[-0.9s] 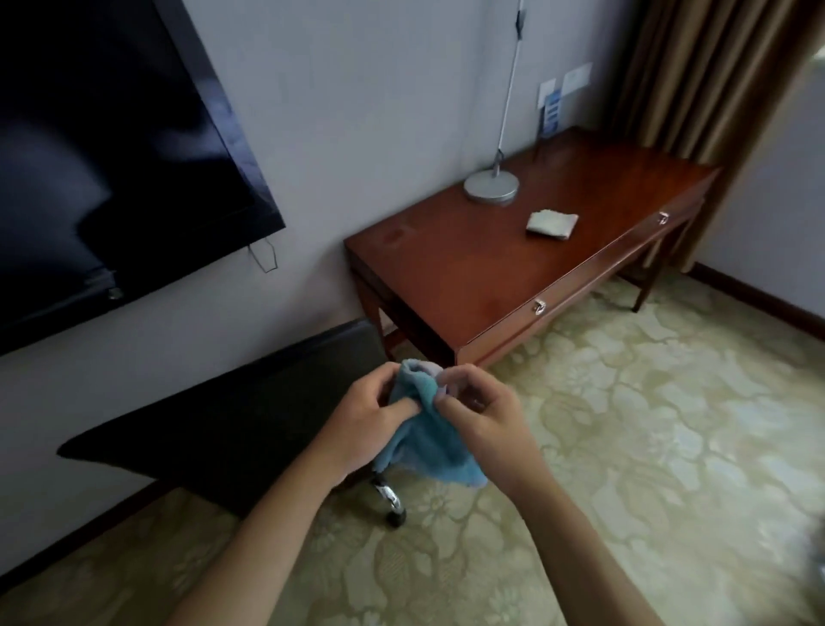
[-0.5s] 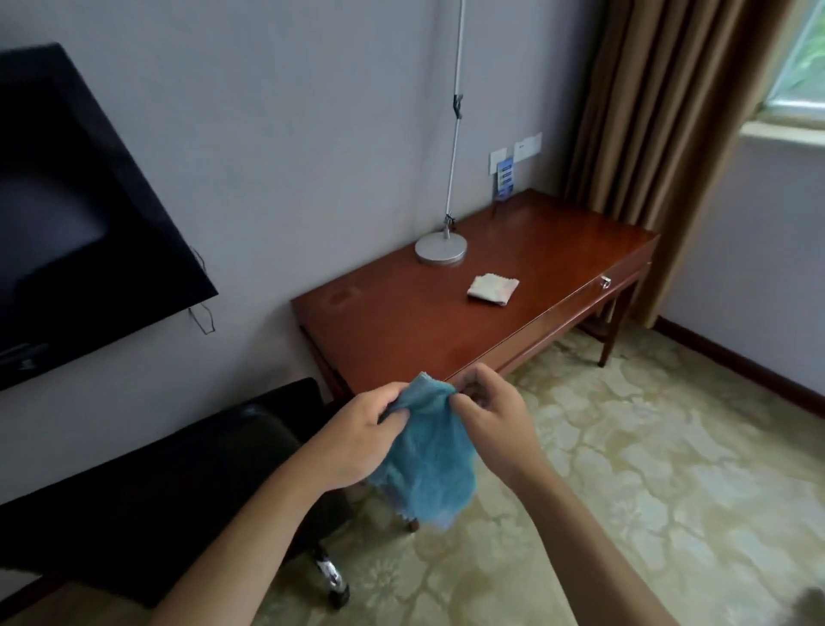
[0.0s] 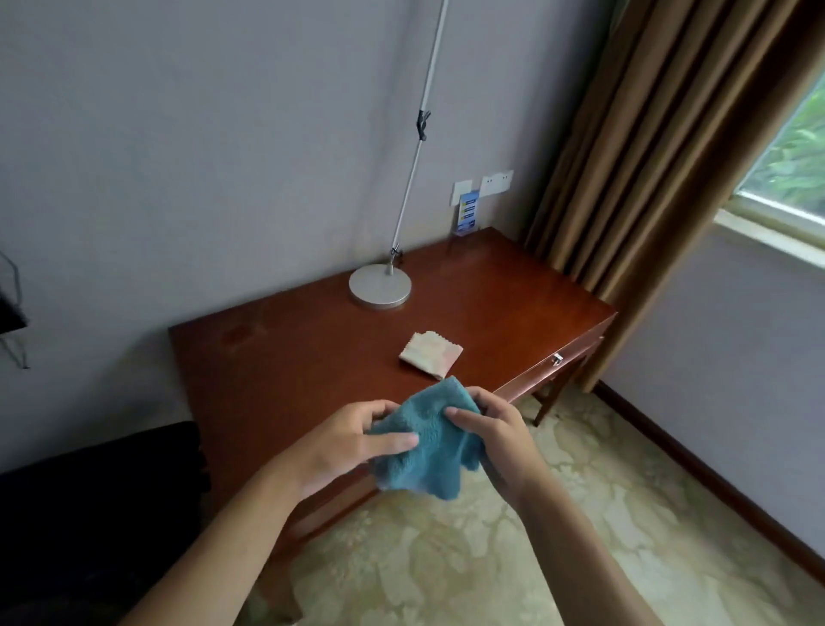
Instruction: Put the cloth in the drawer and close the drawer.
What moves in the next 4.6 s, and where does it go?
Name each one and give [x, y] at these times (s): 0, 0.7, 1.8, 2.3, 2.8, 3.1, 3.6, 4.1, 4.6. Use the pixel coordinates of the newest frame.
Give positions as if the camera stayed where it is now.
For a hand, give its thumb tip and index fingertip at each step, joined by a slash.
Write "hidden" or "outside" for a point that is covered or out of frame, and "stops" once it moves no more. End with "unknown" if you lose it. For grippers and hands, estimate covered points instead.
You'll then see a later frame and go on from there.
blue cloth: [428, 439] [441, 341] [295, 340] [239, 330] [272, 312] [256, 343] [314, 381] [377, 430] [363, 490]
white cloth: [431, 354] [421, 329] [286, 345] [215, 360] [260, 335] [233, 371] hidden hidden hidden
wooden desk drawer: [346, 498] hidden hidden hidden hidden hidden hidden hidden [392, 472]
left hand: [416, 437]/[417, 421] [427, 342]/[418, 337] [289, 345]/[256, 329] [252, 338]/[241, 325] [289, 324]/[278, 309] [274, 352]/[261, 337] [298, 389]/[294, 391] [369, 433]/[365, 427] [359, 494]/[350, 484]
right hand: [440, 415]/[438, 405] [445, 320]/[439, 316] [312, 344]/[310, 335] [259, 324]/[258, 319] [289, 313]/[292, 308] [273, 339]/[276, 333] [321, 370]/[321, 356] [386, 414]/[387, 404] [380, 482]/[382, 472]

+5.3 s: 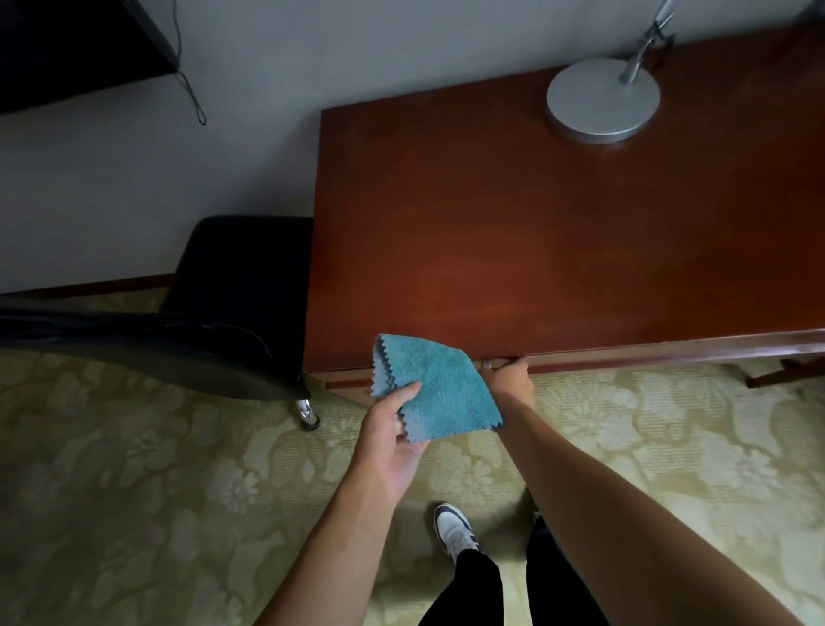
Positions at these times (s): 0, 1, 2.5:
blue cloth: [436, 387] [417, 403] hidden
wooden desk drawer: [496, 367] [506, 429] [488, 358]
left hand: [426, 388]/[426, 373] [399, 409]/[393, 391] [430, 335]/[428, 355]
right hand: [485, 370]/[507, 368] [499, 473]/[517, 459] [535, 329]/[524, 335]

